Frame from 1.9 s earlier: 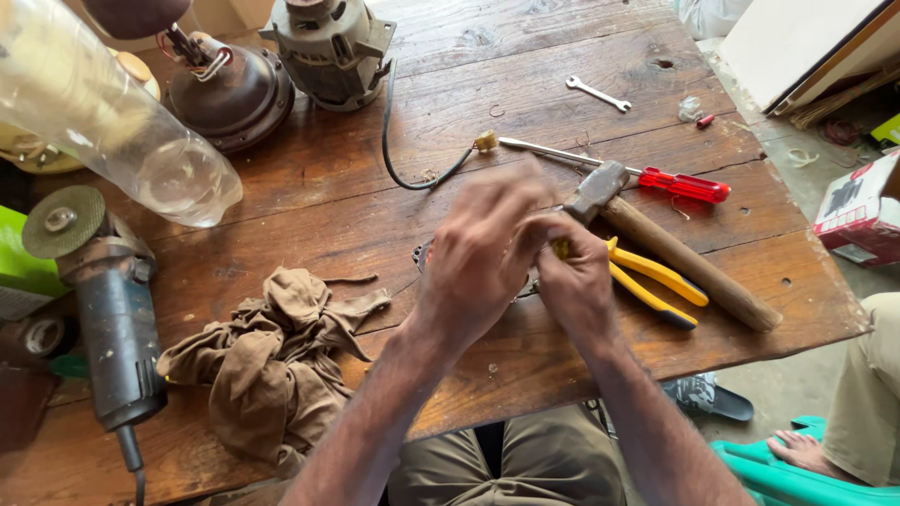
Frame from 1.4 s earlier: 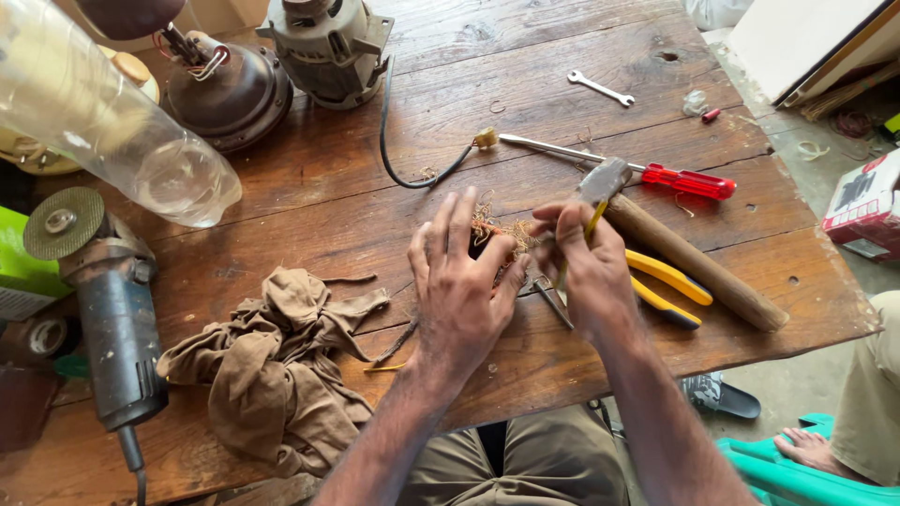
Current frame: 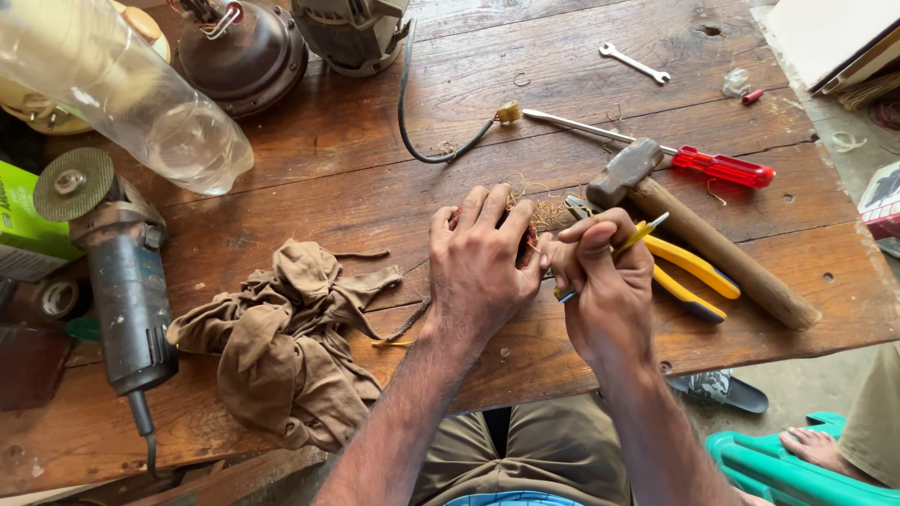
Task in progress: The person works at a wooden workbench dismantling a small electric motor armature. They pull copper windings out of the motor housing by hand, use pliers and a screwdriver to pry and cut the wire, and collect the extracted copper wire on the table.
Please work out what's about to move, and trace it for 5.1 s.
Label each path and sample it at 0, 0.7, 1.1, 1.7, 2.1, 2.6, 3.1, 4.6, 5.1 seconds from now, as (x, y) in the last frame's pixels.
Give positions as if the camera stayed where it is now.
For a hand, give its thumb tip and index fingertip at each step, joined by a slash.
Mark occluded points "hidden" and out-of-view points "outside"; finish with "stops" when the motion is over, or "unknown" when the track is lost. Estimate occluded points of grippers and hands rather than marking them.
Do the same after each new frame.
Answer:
round motor stator with copper windings: (503, 253) (501, 248) (504, 253) (498, 247) (511, 253) (491, 243) (491, 241) (487, 253) (472, 242)
small yellow screwdriver: (616, 253) (597, 246) (558, 205) (538, 202) (524, 200) (592, 187) (668, 172) (706, 272) (561, 249)
tangled length of copper wire: (532, 242) (517, 208) (528, 197) (485, 203) (492, 190) hidden hidden (559, 199) (548, 231)
left hand: (544, 240)/(524, 202) (513, 207)/(523, 219) (503, 180)/(529, 212) (499, 197)/(514, 240) (479, 209)/(503, 247) (584, 211)/(614, 194) (556, 254)/(523, 198) (534, 195)/(554, 210) (535, 195)/(548, 206)
right hand: (599, 230)/(567, 240) (558, 242)/(559, 227) (514, 241)/(517, 196) (498, 230)/(500, 215) (500, 233)/(489, 186) (541, 233)/(544, 226) (667, 108)/(663, 137) (664, 254)/(674, 266) (511, 250)/(531, 208)

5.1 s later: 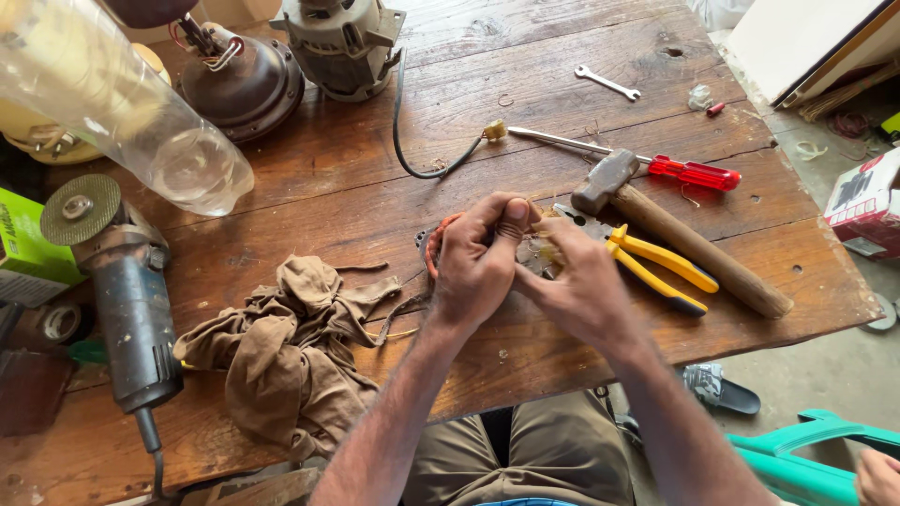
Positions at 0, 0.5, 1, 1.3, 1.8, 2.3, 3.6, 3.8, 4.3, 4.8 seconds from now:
round motor stator with copper windings: (467, 253) (461, 251) (461, 251) (479, 259) (485, 262) (501, 264) (504, 277) (504, 257) (497, 244) (489, 250)
small yellow screwdriver: (551, 256) (540, 255) (616, 219) (667, 195) (756, 186) hidden (575, 277) (621, 254) (602, 270) (606, 293)
tangled length of copper wire: (539, 239) (539, 242) (539, 244) (543, 190) (535, 242) (554, 232) (529, 237) (562, 236) (569, 250) (569, 270)
left hand: (525, 205)/(537, 216) (530, 221)/(531, 217) (511, 219)/(519, 220) (480, 189)/(492, 194) (495, 191)/(494, 201) (533, 191)/(548, 201) (514, 213)/(535, 204) (559, 227)/(563, 195) (554, 268)/(571, 179) (546, 266)/(560, 194)
right hand: (504, 259)/(521, 219) (503, 250)/(513, 249) (504, 249)/(534, 223) (620, 178)/(628, 176) (694, 188)/(700, 167) (526, 266)/(543, 230) (524, 276)/(531, 261) (577, 231)/(562, 247) (608, 227)/(587, 247) (604, 247)/(591, 269)

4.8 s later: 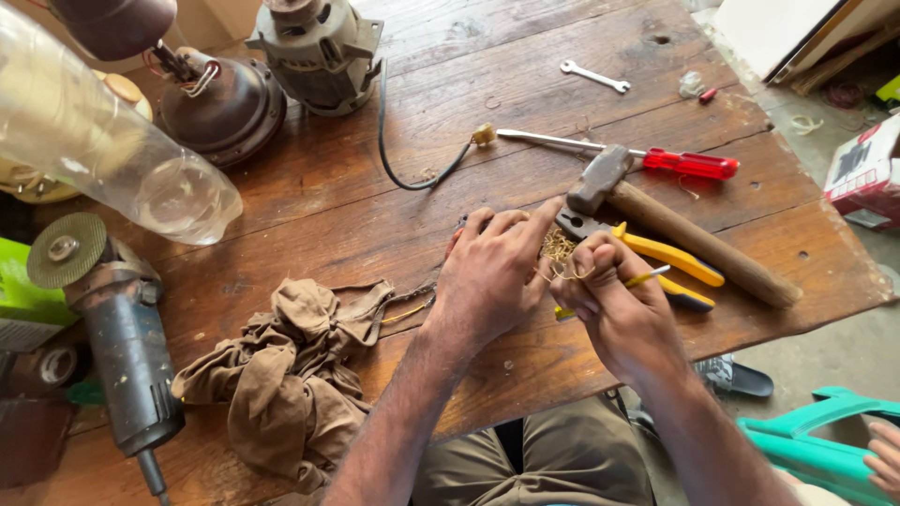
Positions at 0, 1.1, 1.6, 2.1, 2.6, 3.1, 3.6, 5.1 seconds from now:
round motor stator with copper windings: (485, 257) (498, 268) (500, 278) (501, 281) (491, 270) stops
small yellow screwdriver: (607, 294) (546, 236) (535, 215) (578, 245) (624, 276) (674, 310) (669, 320) (588, 264)
tangled length of copper wire: (568, 268) (514, 215) (509, 229) (502, 245) (494, 266) stops
left hand: (545, 268)/(552, 195) (506, 187)/(518, 184) (490, 206)/(506, 202) (486, 217)/(484, 239) (454, 222)/(396, 164) (345, 284)/(297, 250) (356, 293)/(320, 273) (321, 344)/(281, 298)
right hand: (602, 247)/(590, 270) (510, 257)/(510, 222) (507, 259)/(517, 223) (511, 249)/(521, 229) (562, 237)/(571, 210) (639, 267)/(650, 257) (629, 276)/(640, 260) (556, 327)/(540, 335)

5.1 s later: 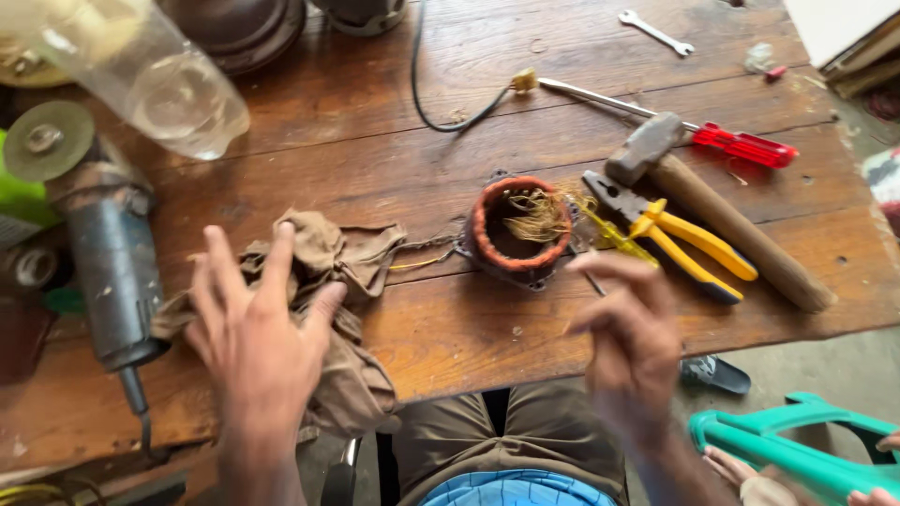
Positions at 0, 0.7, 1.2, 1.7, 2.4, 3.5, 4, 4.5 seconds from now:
brown cloth rag: (302, 302) (418, 210) (237, 250) (233, 261) (324, 215) (242, 228) stops
small silver wrench: (657, 34) (657, 34) (657, 34) (657, 34) (657, 34) (664, 34) (692, 27) (260, 465)
left hand: (323, 282)/(286, 229) (254, 368)/(340, 265) (230, 276)/(281, 199) (181, 328)/(267, 228) (134, 434)/(168, 265) (349, 362)/(332, 331) (360, 395)/(356, 375) (229, 463)/(272, 452)
right hand: (577, 298)/(561, 303) (422, 167)/(394, 126) (350, 375)/(324, 242) (298, 471)/(262, 349) (350, 317)/(358, 246) (685, 56)/(687, 43) (686, 43)/(692, 36) (440, 449)/(414, 387)

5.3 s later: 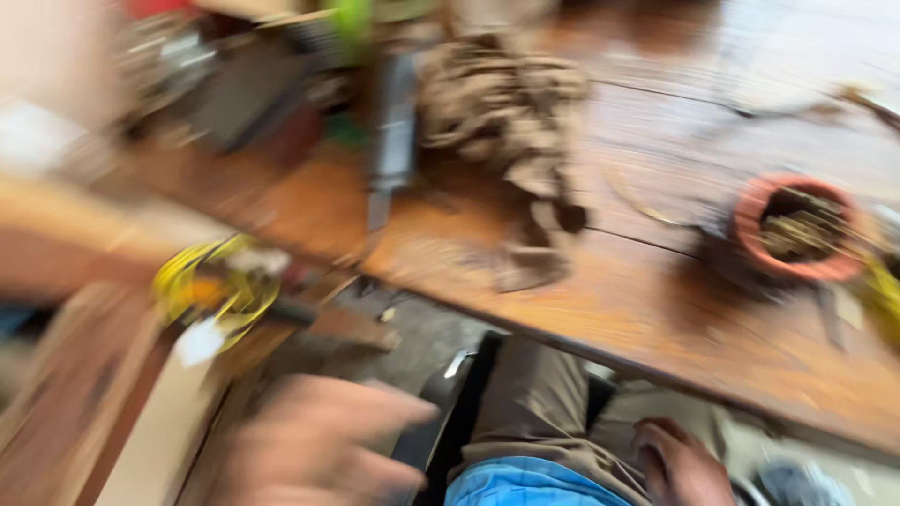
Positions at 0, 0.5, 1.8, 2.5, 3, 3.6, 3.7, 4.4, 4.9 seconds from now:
black and yellow earbud case: hidden hidden outside (764, 381) (718, 372) (651, 388) (649, 387) (725, 362) (738, 456)
left hand: (379, 472)/(387, 421) outside outside (755, 395)/(728, 340) (697, 359)/(692, 340) (625, 379)/(622, 347) (622, 375)/(621, 344) (705, 352)/(693, 326) (755, 450)/(730, 406)
right hand: (637, 451)/(626, 426) outside outside (761, 437)/(774, 352) (794, 453)/(817, 413) outside outside (733, 410)/(757, 369) outside/(764, 434)

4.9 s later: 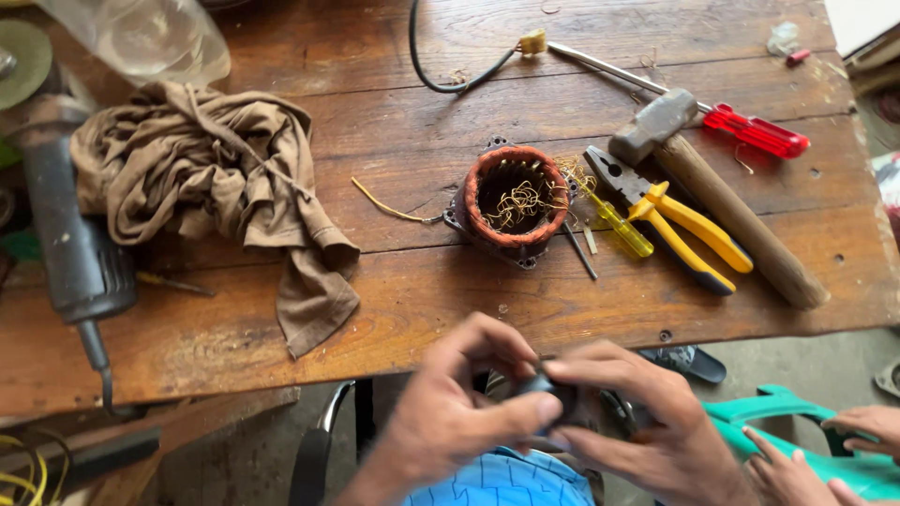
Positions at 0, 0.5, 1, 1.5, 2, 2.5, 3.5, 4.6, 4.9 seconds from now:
round motor stator with copper windings: (515, 200) (515, 200) (515, 200) (515, 200) (524, 196) (532, 199) (532, 199) (539, 203) (524, 201)
small yellow screwdriver: (617, 222) (617, 222) (617, 222) (617, 222) (617, 222) (598, 194) (613, 287) stops
tangled length of copper wire: (520, 204) (520, 204) (520, 204) (520, 204) (520, 204) (522, 155) (509, 82) (538, 162) (464, 104)
black and yellow earbud case: (544, 402) outside hidden hidden hidden hidden hidden hidden hidden
left hand: (539, 405)/(527, 360) outside/(568, 477) outside outside/(595, 495) (571, 221)/(522, 204) (505, 123)/(491, 147) (488, 35)/(508, 36) (539, 136)/(527, 134) (457, 81)/(465, 89)
right hand: (564, 449)/(561, 369) outside/(608, 492) (600, 441)/(595, 430) (583, 453)/(586, 444) (632, 239)/(644, 234) (588, 206)/(578, 135) (560, 192)/(604, 125) (580, 140)/(580, 146) (557, 193)/(562, 148)

